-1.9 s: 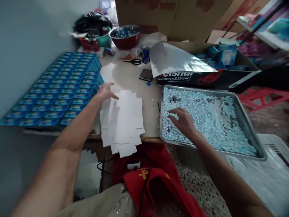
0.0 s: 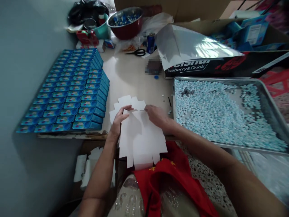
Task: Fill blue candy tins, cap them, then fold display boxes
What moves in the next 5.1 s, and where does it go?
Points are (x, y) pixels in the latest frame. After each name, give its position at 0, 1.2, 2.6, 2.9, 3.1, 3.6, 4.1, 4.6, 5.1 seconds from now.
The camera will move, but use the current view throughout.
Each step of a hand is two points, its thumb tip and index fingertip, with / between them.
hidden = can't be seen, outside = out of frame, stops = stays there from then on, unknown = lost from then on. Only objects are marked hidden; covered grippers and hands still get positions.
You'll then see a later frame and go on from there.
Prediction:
blue and white display box: (142, 137) (147, 134) (145, 136) (135, 130) (136, 115) (133, 114) (129, 119) (128, 118) (145, 120)
left hand: (129, 115)/(131, 108) (131, 107)/(130, 109) (133, 115)/(134, 113) (133, 108)/(133, 103) (144, 121)/(139, 113) (139, 116)/(134, 122) (137, 126)/(134, 124) (136, 126)/(132, 128) (131, 126)/(132, 129)
right hand: (149, 111)/(145, 113) (147, 110)/(143, 102) unknown

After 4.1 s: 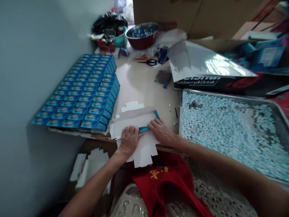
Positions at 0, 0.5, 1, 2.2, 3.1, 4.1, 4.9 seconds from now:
blue and white display box: (135, 122) (134, 121) (152, 126) (138, 120) (143, 125) (151, 146) (155, 146)
left hand: (141, 131)/(138, 128) (140, 130)/(135, 132) (135, 130)/(136, 134) (139, 128)/(135, 130) (139, 137)/(138, 139) (141, 126)/(143, 122) (152, 124)/(151, 125)
right hand: (151, 127)/(149, 128) (145, 129)/(147, 127) (159, 119)/(151, 125) (145, 130)/(144, 128) (147, 134)/(145, 134) (157, 125)/(156, 122) (160, 126)/(155, 124)

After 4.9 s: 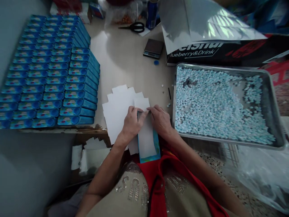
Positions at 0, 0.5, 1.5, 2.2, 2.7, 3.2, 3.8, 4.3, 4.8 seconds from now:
blue and white display box: (148, 136) (146, 135) (146, 136) (126, 44) stops
blue and white display box: hidden hidden hidden (130, 122) (132, 122) (141, 125) (138, 127) (139, 126) (137, 127)
left hand: (143, 112)/(142, 112) (137, 111)/(133, 106) (135, 113)/(136, 113) (120, 101)/(113, 91) (115, 90)/(109, 85) (128, 115)/(128, 98) (124, 112)/(129, 97) (128, 107)/(123, 97) (119, 99)/(122, 100)
right hand: (152, 113)/(146, 111) (152, 112)/(150, 104) (142, 111)/(142, 111) (125, 46)/(125, 38) (137, 100)/(139, 92) (147, 104)/(142, 99) (147, 102)/(139, 101) (143, 104)/(134, 99) (139, 100)/(132, 100)

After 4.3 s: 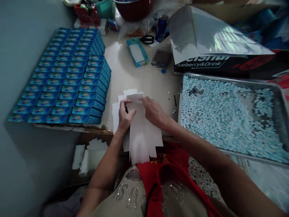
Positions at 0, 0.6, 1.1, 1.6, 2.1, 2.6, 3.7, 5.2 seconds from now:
blue and white display box: (144, 129) (141, 130) (142, 135) (130, 124) (135, 110) (135, 111) (143, 118) (136, 115)
left hand: (135, 109)/(131, 100) (127, 101)/(130, 102) (128, 111)/(130, 110) (129, 99)/(132, 96) (144, 124)/(138, 126) (142, 115)/(139, 118) (134, 109)/(134, 117) (137, 124)/(130, 127)
right hand: (150, 108)/(141, 102) (146, 103)/(139, 103) (137, 110)/(140, 109) (140, 100)/(142, 100) (156, 108)/(165, 111) (149, 120)/(145, 116) (170, 110)/(157, 112) (137, 122)/(142, 120)

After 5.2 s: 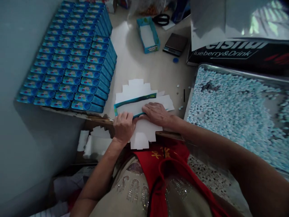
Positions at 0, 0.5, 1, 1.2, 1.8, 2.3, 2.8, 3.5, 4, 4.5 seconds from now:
blue and white display box: (139, 107) (142, 117) (144, 124) (143, 129) (142, 131) (143, 133) (143, 131) (144, 133) (144, 132) (144, 134)
left hand: (139, 116)/(132, 119) (135, 107)/(124, 96) (131, 105)/(133, 95) (132, 110)/(132, 97) (132, 103)/(130, 103) (135, 103)/(134, 99) (133, 104)/(126, 95) (140, 108)/(139, 103) (135, 106)/(136, 106) (135, 108)/(135, 111)
right hand: (139, 115)/(144, 113) (158, 106)/(148, 108) (149, 105)/(145, 99) (151, 109)/(147, 106) (150, 108)/(148, 109) (149, 109)/(144, 110) (150, 104)/(148, 99) (144, 109)/(144, 107) (139, 106)/(144, 105) (141, 106)/(143, 109)

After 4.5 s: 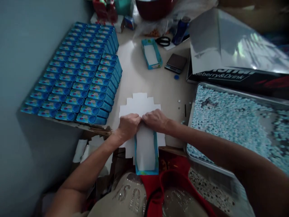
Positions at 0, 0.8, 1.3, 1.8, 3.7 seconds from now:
blue and white display box: (147, 147) (150, 89) (152, 54) stops
flat white box blank: hidden (141, 130) (141, 131) (138, 134) (150, 140)
left hand: (139, 120)/(138, 124) (134, 110)/(129, 99) (129, 106)/(130, 100) (123, 107)/(120, 106) (139, 118)/(139, 115)

